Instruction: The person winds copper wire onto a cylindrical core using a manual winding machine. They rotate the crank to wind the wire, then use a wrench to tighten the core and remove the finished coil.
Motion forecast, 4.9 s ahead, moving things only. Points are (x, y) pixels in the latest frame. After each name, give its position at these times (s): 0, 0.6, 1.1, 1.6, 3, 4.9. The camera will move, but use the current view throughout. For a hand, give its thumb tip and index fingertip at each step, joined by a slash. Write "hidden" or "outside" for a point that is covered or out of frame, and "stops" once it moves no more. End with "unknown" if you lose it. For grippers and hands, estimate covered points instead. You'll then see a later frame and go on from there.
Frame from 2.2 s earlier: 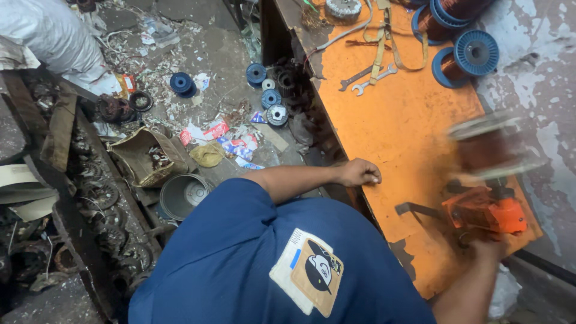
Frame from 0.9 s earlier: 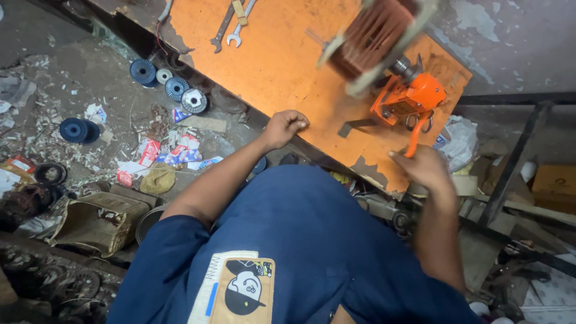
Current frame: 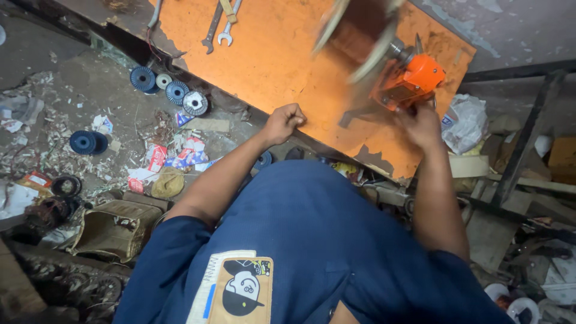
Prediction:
orange crank handle: (416, 102) (435, 115) (459, 86) (460, 69) (428, 103) (428, 103)
metal scissors: (420, 97) (420, 97) (420, 97) (420, 97) (420, 97) (473, 91)
right hand: (399, 111)/(406, 102) (428, 132)/(441, 111) (479, 87)/(488, 76) (461, 55)/(468, 51) (458, 41)/(463, 41) (443, 110)/(459, 105)

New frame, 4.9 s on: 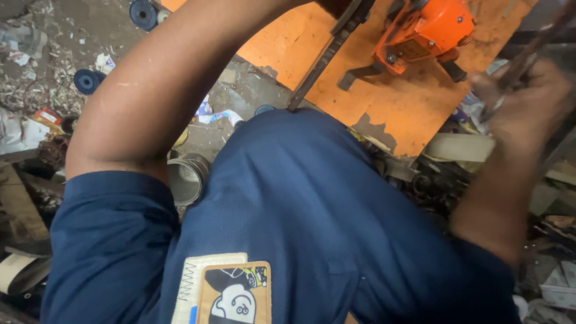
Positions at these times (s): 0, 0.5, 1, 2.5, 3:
metal scissors: (522, 63) (447, 31) hidden (474, 65) (474, 65)
right hand: (474, 86)/(496, 82) (425, 79)/(464, 61) (471, 75)/(496, 80) (560, 227)/outside (554, 262)/(561, 252)

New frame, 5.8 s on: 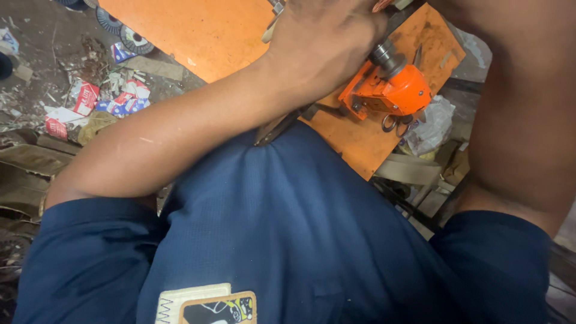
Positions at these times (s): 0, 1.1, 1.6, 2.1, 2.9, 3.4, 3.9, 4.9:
copper wire coil on winding form with long crossbar: (360, 9) (349, 38) (345, 39) (348, 41) (349, 35) (348, 39) (360, 33) outside
left hand: (368, 32)/(368, 23) (349, 38)/(346, 29) (368, 29)/(354, 31) (381, 13)/(364, 39) (371, 18)/(362, 20) (377, 27)/(365, 32) (362, 19)/(364, 11) (383, 11)/outside

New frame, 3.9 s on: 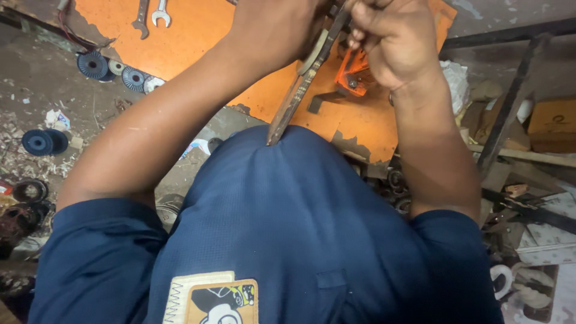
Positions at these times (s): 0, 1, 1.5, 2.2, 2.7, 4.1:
copper wire coil on winding form with long crossbar: (320, 27) outside outside outside outside outside
left hand: (322, 15)/(322, 8) (338, 2)/outside (337, 24)/(332, 6) (331, 20)/(328, 8) (331, 20)/(329, 8) (331, 21)/(320, 6)
right hand: (355, 7)/(356, 8) (349, 15)/(348, 19) (357, 3)/(353, 4) (354, 7)/(351, 8) (360, 3)/(355, 3) (360, 5)/(352, 8)

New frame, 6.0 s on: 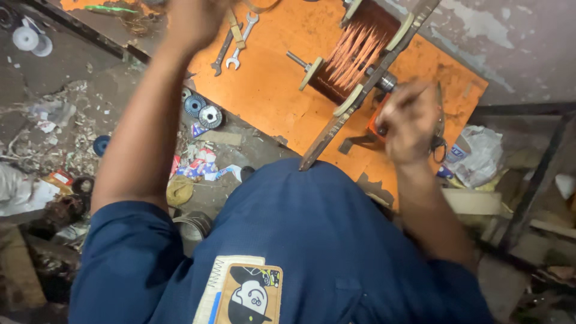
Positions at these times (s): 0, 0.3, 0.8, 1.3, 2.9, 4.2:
right hand: (387, 103)/(393, 98) (330, 132)/(326, 116) (317, 125)/(307, 127) (313, 128)/(309, 130) (312, 125)/(308, 129) (309, 132)/(302, 134)

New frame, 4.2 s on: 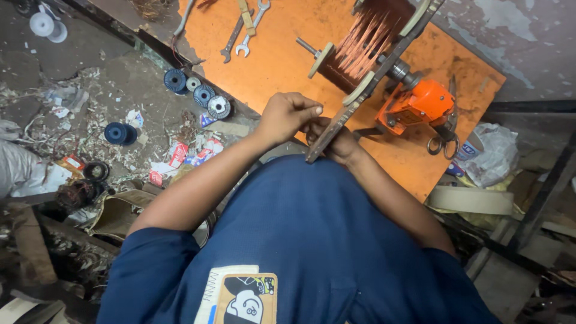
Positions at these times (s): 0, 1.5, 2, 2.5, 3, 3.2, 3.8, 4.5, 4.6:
left hand: (317, 112)/(317, 110) (333, 117)/(333, 112) (322, 113)/(321, 97) (317, 118)/(316, 105) (322, 123)/(320, 116) (315, 124)/(317, 112) (309, 127)/(310, 115) (314, 112)/(310, 103) (314, 112)/(309, 114)
right hand: (315, 125)/(308, 127) (324, 108)/(314, 104) (339, 99)/(334, 99) (332, 99)/(323, 103) (322, 107)/(313, 106) (334, 106)/(321, 109) (329, 103)/(319, 101) (315, 114)/(306, 112) (297, 128)/(290, 123)

